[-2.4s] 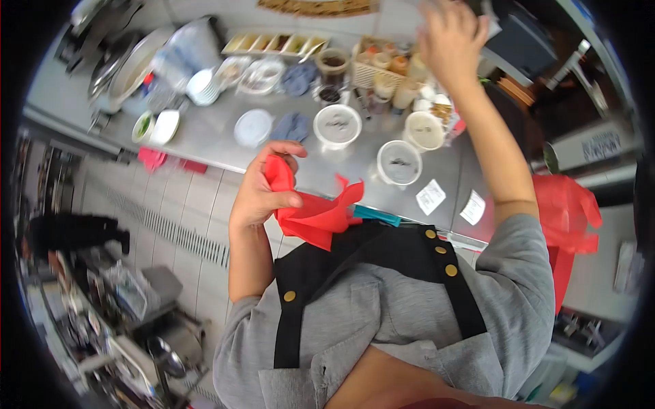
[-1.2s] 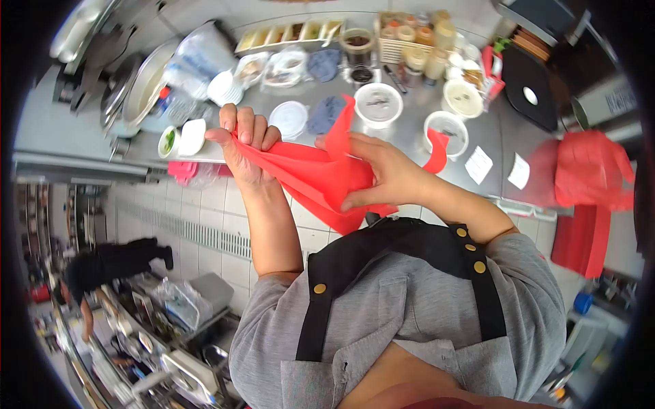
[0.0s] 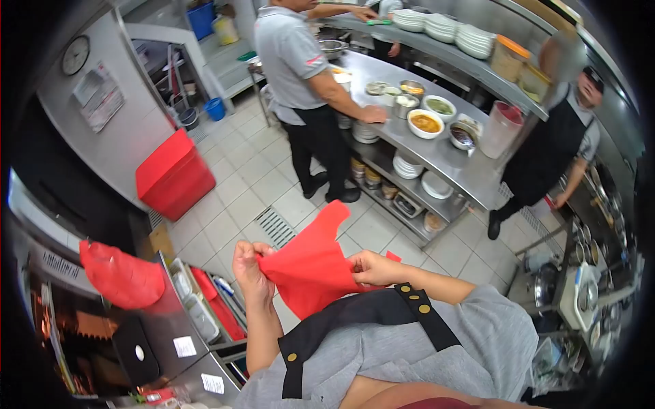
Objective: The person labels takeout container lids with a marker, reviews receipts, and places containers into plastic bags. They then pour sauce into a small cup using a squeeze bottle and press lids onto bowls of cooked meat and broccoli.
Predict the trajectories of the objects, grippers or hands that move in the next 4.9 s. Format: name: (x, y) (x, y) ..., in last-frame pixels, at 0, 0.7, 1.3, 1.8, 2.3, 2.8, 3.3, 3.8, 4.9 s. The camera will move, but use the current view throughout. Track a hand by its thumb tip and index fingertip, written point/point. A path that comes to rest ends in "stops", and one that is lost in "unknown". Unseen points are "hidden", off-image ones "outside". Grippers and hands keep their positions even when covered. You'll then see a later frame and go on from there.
red plastic bag: (312, 268) (346, 246) (296, 264) (244, 263) (233, 341) (181, 373) (150, 352) (150, 354) (164, 359)
left hand: (246, 253)/(252, 255) (345, 273)/(337, 257) (252, 290)/(240, 282) (238, 305)/(232, 300) (218, 369)/(212, 367) (172, 395)/(172, 390) (173, 400)/(171, 395) (156, 385)/(153, 385) outside
right hand: (348, 277)/(336, 274) (341, 266)/(339, 265) (310, 207)/(317, 217) (262, 253)/(257, 248) (257, 307)/(251, 309) (185, 332)/(188, 332) (127, 306)/(126, 313) (151, 326)/(139, 326) (148, 336)/(144, 335)

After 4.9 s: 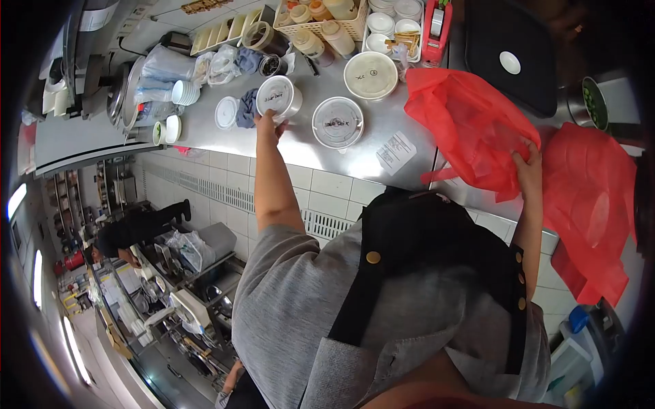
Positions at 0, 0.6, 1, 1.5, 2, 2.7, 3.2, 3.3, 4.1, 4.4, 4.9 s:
red plastic bag: (473, 128) (467, 128) (480, 147) (484, 135) (485, 132) (479, 129) (499, 127) (496, 129) (494, 134) stops
round takeout container with labeled lid: (276, 97) (306, 71) (470, 118) (464, 110) (464, 110) (464, 110) (490, 98) (485, 108) stops
round takeout container with labeled lid: (337, 123) (337, 123) (337, 123) (338, 119) (342, 126) (500, 146) (521, 141) stops
left hand: (275, 112)/(262, 110) (291, 102)/(276, 71) (465, 135)/(464, 115) (340, 126)/(314, 104) (335, 154)/(331, 130) (498, 164)/(496, 131) (503, 141)/(507, 117) (484, 134)/(482, 124) (436, 196)/(455, 181) (437, 199)/(453, 181) (447, 198)/(459, 178)
right hand: (513, 150)/(520, 138) (500, 163)/(521, 132) (506, 170)/(530, 138) (516, 164)/(534, 133) (519, 168)/(538, 139) (525, 185)/(541, 149) (536, 173)/(557, 151) (512, 184)/(514, 172) (469, 151)/(467, 143) (466, 169)/(459, 152) (464, 181)/(457, 152)

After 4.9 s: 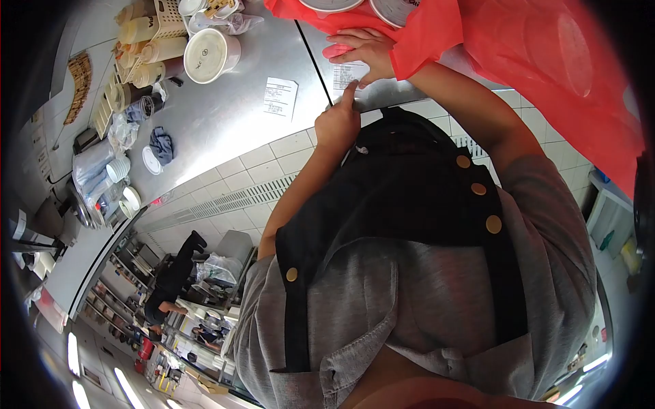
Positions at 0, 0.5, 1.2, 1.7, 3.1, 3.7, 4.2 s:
square white dish of fried meat: hidden hidden hidden hidden (130, 211) (135, 181) (130, 187)
left hand: (353, 113)/(354, 84) (305, 107)/(295, 78) (255, 119)/(234, 108) (247, 120)/(243, 109) (197, 167)/(196, 166) (146, 183)/(153, 174) (139, 188)/(141, 186)

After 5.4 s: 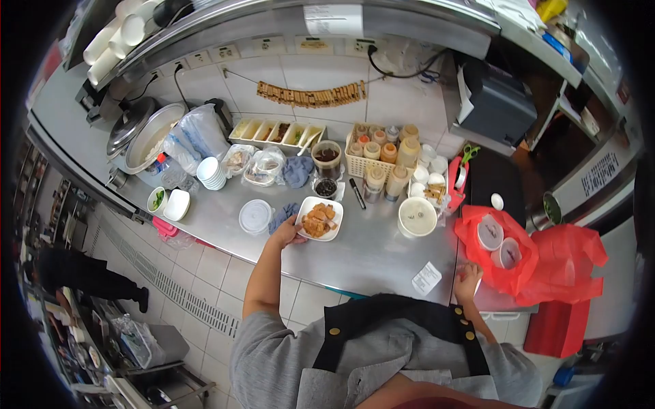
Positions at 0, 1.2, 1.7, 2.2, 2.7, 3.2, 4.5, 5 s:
small white sauce cup: (497, 201) (494, 199) (500, 188) (502, 210) (450, 228) (427, 233) (433, 229) (491, 198)
squeeze bottle of brown sauce: (408, 134) hidden hidden (404, 120) (364, 251) (385, 230) (377, 207) (394, 221)
left hand: (302, 224)/(301, 215) (363, 170)/(358, 165) (408, 138)/(404, 132) (411, 131)/(403, 105) (377, 266)/(369, 239) (377, 249)/(381, 219) (382, 207)/(399, 198) (411, 245)/(407, 218)
right hand: (461, 279)/(460, 270) (487, 207)/(495, 192) (494, 196)/(502, 177) (495, 217)/(504, 198) (446, 240)/(449, 212) (424, 247)/(426, 220) (427, 243)/(432, 208) (480, 208)/(492, 186)

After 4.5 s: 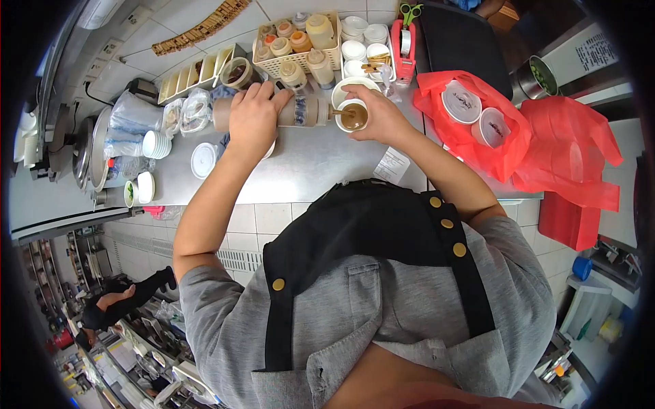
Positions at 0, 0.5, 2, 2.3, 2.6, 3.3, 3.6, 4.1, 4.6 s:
small white sauce cup: (352, 116) (435, 60) (494, 83) stops
squeeze bottle of brown sauce: (278, 111) (308, 118) outside (320, 12) stops
round paper bowl of cooked meat: hidden hidden (146, 171) (146, 171) (146, 171) (150, 180) (143, 185) (141, 179) (236, 169)
clear round plastic lid: (205, 160) (205, 160) (205, 160) (205, 160) (205, 160) (204, 161) (207, 155) (198, 135) (287, 107)
left hand: (273, 112)/(289, 94) (331, 143)/(318, 111) (320, 7)/(288, 5) (315, 6)/(291, 9) (181, 107)/(177, 111) (160, 192)/(152, 184) (157, 197)/(149, 190) (158, 191)/(152, 179) (259, 169)/(266, 150)
right hand: (355, 134)/(347, 89) (427, 74)/(437, 43) (488, 53)/(501, 40) (471, 45)/(478, 28) (433, 49)/(437, 29) (201, 148)/(203, 143) (203, 139)/(205, 134) (193, 122)/(192, 121) (270, 113)/(266, 110)

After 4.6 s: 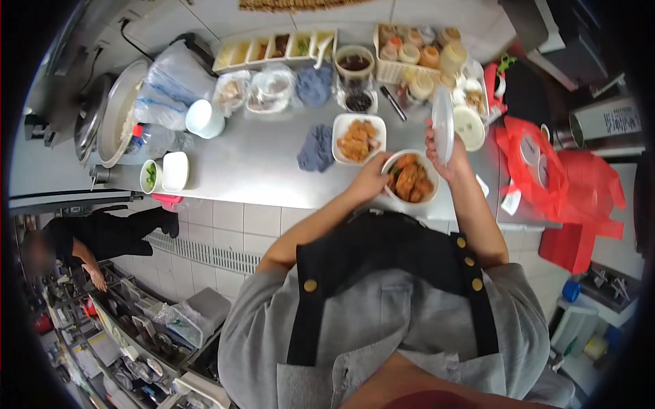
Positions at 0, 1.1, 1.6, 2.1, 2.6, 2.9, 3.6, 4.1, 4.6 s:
round paper bowl of cooked meat: (409, 178) (464, 211) (464, 211) (464, 211) (464, 211) (464, 211) (464, 211) (464, 211) (488, 186)
clear round plastic lid: (442, 125) (386, 133) (405, 154) (396, 176) (376, 124) (375, 123) (452, 136) (425, 168) (419, 172)
clear round plastic lid: hidden hidden hidden hidden hidden hidden (312, 139) (328, 135) (328, 135)
left hand: (387, 178)/(396, 159) (383, 157)/(394, 137) (390, 153)/(386, 139) (376, 158)/(376, 162) (374, 150)/(369, 150) (371, 151)/(368, 152) (346, 152)/(335, 135) (424, 194)/(448, 151) (426, 206)/(451, 172)
right hand: (435, 127)/(429, 121) (414, 132)/(407, 130) (421, 134)/(429, 122) (404, 163)/(401, 144) (382, 156)/(381, 150) (378, 153)/(380, 151) (467, 153)/(461, 148) (454, 181)/(451, 179) (431, 191)/(437, 184)

